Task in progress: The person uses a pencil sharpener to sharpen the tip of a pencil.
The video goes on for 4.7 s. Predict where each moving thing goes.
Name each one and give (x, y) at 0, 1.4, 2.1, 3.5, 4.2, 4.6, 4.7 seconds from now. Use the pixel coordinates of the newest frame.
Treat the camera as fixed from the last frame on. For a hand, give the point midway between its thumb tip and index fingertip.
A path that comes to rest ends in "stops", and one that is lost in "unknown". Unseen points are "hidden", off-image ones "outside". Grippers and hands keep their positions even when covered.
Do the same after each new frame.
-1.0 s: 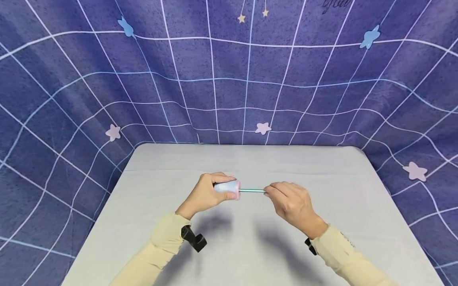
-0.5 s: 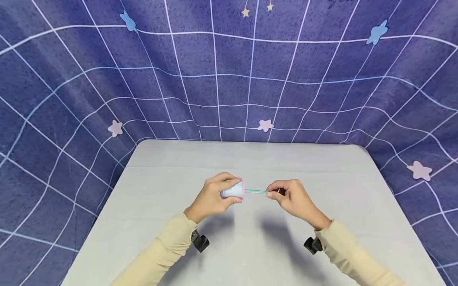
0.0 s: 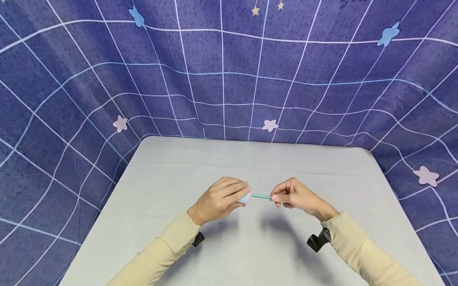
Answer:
blue and pink pencil sharpener: (243, 198) (243, 191) (231, 184) (232, 195) (241, 198) (247, 204) (244, 199)
teal pencil: (268, 197) (270, 196) (263, 187) (264, 199) (267, 200) (270, 204) (269, 199)
left hand: (243, 196) (243, 190) (235, 187) (237, 198) (242, 195) stops
right hand: (266, 200) (268, 199) (263, 187) (263, 198) (265, 204) (268, 208) (266, 203)

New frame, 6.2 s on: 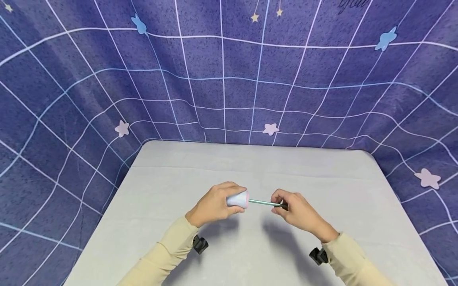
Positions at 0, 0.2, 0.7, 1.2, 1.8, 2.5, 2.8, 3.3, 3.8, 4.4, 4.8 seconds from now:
blue and pink pencil sharpener: (238, 199) (237, 193) (232, 190) (233, 192) (237, 201) (236, 202) (238, 203) (247, 212) (241, 201) (237, 203) (241, 209)
teal pencil: (270, 203) (270, 198) (266, 193) (265, 198) (266, 202) (267, 204) (268, 207) (272, 215) (271, 203) (267, 208) (268, 210)
left hand: (241, 201) (240, 195) (237, 194) (238, 197) (240, 200) (241, 202) (242, 205) (247, 211) (244, 200) (241, 204) (244, 208)
right hand: (267, 208) (268, 200) (269, 191) (266, 197) (265, 204) (266, 204) (268, 208) (270, 219) (266, 207) (266, 206) (266, 214)

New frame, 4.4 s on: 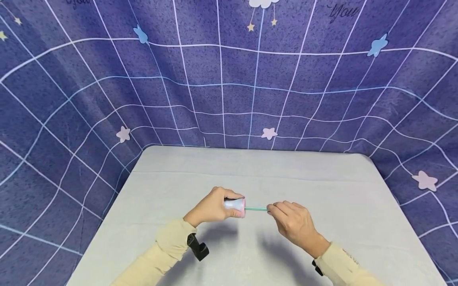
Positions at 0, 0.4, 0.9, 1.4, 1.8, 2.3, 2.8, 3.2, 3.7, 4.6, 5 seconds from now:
blue and pink pencil sharpener: (235, 206) (239, 212) (243, 215) (232, 199) (235, 198) (247, 204) (236, 194) (238, 200) (243, 208) (235, 200) (240, 201)
teal pencil: (264, 210) (266, 213) (267, 214) (264, 203) (264, 201) (270, 206) (264, 197) (264, 202) (265, 207) (261, 202) (265, 201)
left hand: (240, 206) (242, 211) (244, 212) (238, 204) (240, 199) (245, 202) (241, 196) (242, 200) (243, 205) (239, 201) (242, 200)
right hand: (264, 208) (264, 216) (265, 218) (263, 201) (262, 200) (266, 209) (262, 197) (260, 204) (263, 211) (259, 201) (260, 202)

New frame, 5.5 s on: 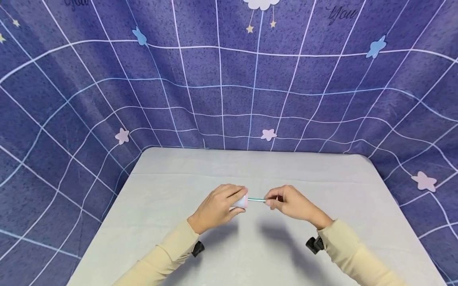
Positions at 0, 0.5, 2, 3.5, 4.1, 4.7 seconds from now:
blue and pink pencil sharpener: (240, 203) (234, 192) (230, 192) (234, 195) (235, 202) (236, 203)
right hand: (260, 204) (265, 193) (260, 192) (263, 197) (259, 205) (259, 207)

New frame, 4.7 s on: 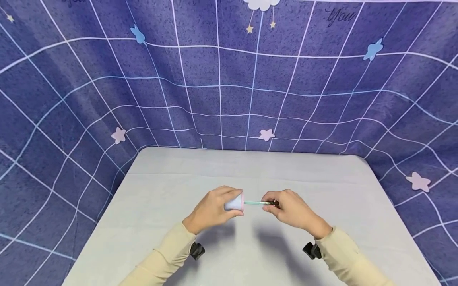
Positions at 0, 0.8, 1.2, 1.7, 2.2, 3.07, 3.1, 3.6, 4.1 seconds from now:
blue and pink pencil sharpener: (235, 203) (231, 202) (235, 206) (243, 206) (234, 200) (227, 190) (227, 190) (232, 193) (229, 195)
teal pencil: (263, 203) (258, 204) (261, 208) (266, 207) (270, 204) (281, 202) (282, 202) (285, 207) (282, 214)
left hand: (239, 203) (237, 204) (237, 206) (242, 204) (234, 199) (226, 190) (226, 190) (230, 193) (226, 194)
right hand: (258, 207) (258, 203) (256, 212) (263, 212) (270, 210) (274, 203) (275, 202) (278, 207) (276, 214)

